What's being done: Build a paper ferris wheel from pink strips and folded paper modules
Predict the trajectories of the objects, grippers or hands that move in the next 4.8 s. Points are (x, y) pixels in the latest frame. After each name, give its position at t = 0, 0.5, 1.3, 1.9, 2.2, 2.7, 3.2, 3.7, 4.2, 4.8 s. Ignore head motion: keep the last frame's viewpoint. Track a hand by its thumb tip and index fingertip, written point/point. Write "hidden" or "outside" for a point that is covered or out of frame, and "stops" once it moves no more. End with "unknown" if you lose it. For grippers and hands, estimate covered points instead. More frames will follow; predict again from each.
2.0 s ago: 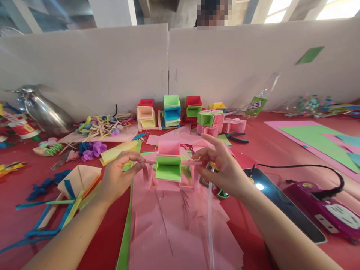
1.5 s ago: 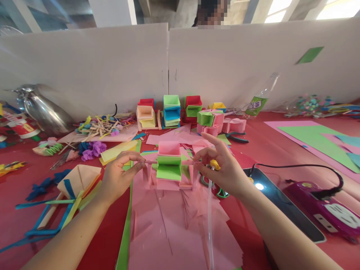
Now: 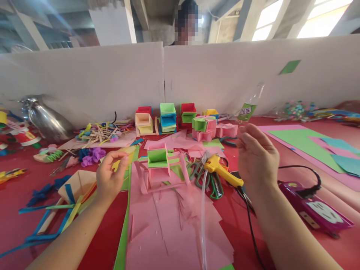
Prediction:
left hand: (126, 158)/(126, 156) (123, 166)/(126, 171) (212, 188)/(212, 192) (191, 229)/(185, 244) (148, 217)/(140, 246) (213, 239)/(207, 259) (181, 200)/(181, 201) (148, 167)/(151, 163) (179, 156)/(181, 163) (183, 212)/(190, 208)
right hand: (241, 133)/(247, 127) (228, 138)/(226, 145) (241, 185)/(209, 182) (197, 255)/(179, 230) (204, 213)/(206, 227) (202, 188)/(208, 203) (192, 161)/(189, 164) (181, 145)/(181, 153) (264, 125)/(270, 138) (175, 150)/(176, 152)

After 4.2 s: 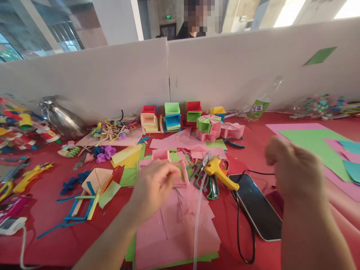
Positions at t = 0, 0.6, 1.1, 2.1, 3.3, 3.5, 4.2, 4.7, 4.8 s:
pink and green paper ferris wheel: (164, 164) (164, 164) (164, 164) (159, 174) (160, 180) stops
left hand: (177, 172)/(178, 177) (180, 213)/(186, 210) (191, 222)/(184, 225) (177, 188)/(180, 189) (169, 217)/(172, 222) (185, 223)/(188, 225) (190, 224)/(194, 209) stops
right hand: (263, 144)/(265, 158) (176, 157)/(177, 159) (219, 142)/(224, 155) (182, 191)/(182, 191) (188, 174)/(183, 175) (226, 158)/(226, 159) (194, 180)/(190, 169) (188, 178)/(187, 181) (189, 178)/(188, 182)

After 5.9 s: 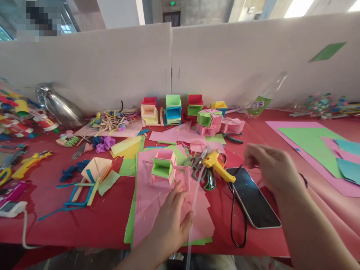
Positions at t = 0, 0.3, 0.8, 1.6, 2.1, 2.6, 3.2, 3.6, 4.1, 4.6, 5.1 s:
left hand: (190, 212)/(191, 196) (196, 209)/(195, 196) (199, 209)/(198, 196) (195, 213)/(197, 198) (194, 217)/(194, 192) (196, 217)/(193, 186) (194, 228)/(192, 197) (193, 231)/(196, 204) (196, 227)/(200, 202) (196, 226)/(200, 201) (198, 221)/(201, 199)
right hand: (241, 147)/(246, 162) (195, 172)/(196, 176) (189, 171)/(196, 180) (189, 176)/(196, 186) (189, 179)/(194, 187) (240, 168)/(248, 189) (250, 153)/(244, 153) (204, 178)/(196, 169) (196, 176)/(193, 177) (221, 162)/(223, 175) (217, 172)/(209, 174)

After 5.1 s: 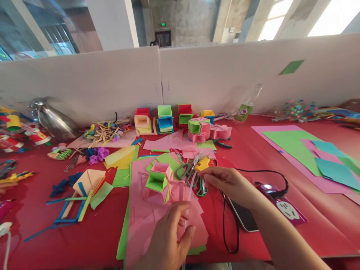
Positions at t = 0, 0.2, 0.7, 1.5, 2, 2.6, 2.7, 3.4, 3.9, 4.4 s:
left hand: (189, 228)/(191, 204) (211, 218)/(200, 182) (209, 237)/(215, 233) (217, 233)/(214, 212) (136, 182)/(138, 170) (145, 174)/(149, 176) (143, 174)/(148, 175) (144, 176)/(150, 176) (135, 181)/(136, 173) (134, 183)/(133, 173)
right hand: (204, 177)/(198, 179) (212, 192)/(204, 197) (228, 184)/(223, 169) (254, 213)/(235, 203) (201, 181)/(195, 177) (162, 170)/(162, 174) (162, 169)/(161, 174) (161, 171)/(161, 175) (188, 180)/(183, 181) (194, 183)/(188, 175)

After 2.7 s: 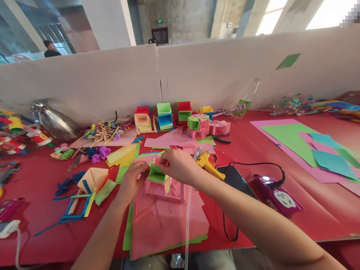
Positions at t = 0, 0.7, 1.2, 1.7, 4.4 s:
pink and green paper ferris wheel: (160, 178) (160, 178) (161, 178) (161, 178) (153, 121)
left hand: (145, 170)/(150, 171) (146, 172)/(152, 172) (138, 176)/(138, 169) (137, 179)/(135, 169) unknown
right hand: (164, 164)/(163, 168) (163, 165)/(163, 169) (189, 173)/(184, 175) (194, 176)/(188, 169) (187, 123)/(180, 123)

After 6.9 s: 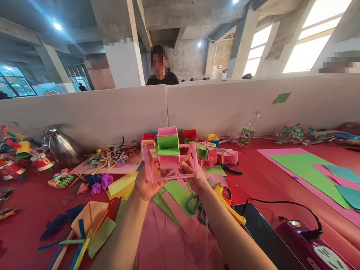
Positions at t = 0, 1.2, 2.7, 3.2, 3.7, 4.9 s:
pink and green paper ferris wheel: (169, 151) (166, 150) (194, 175) (194, 176) (185, 169) (171, 159)
left hand: (156, 159)/(163, 157) (154, 159)/(162, 157) (175, 173)/(177, 177) (176, 173)/(178, 175) (168, 169)/(172, 166) (158, 164)/(167, 163)
right hand: (181, 163)/(179, 162) (197, 153)/(192, 155) unknown

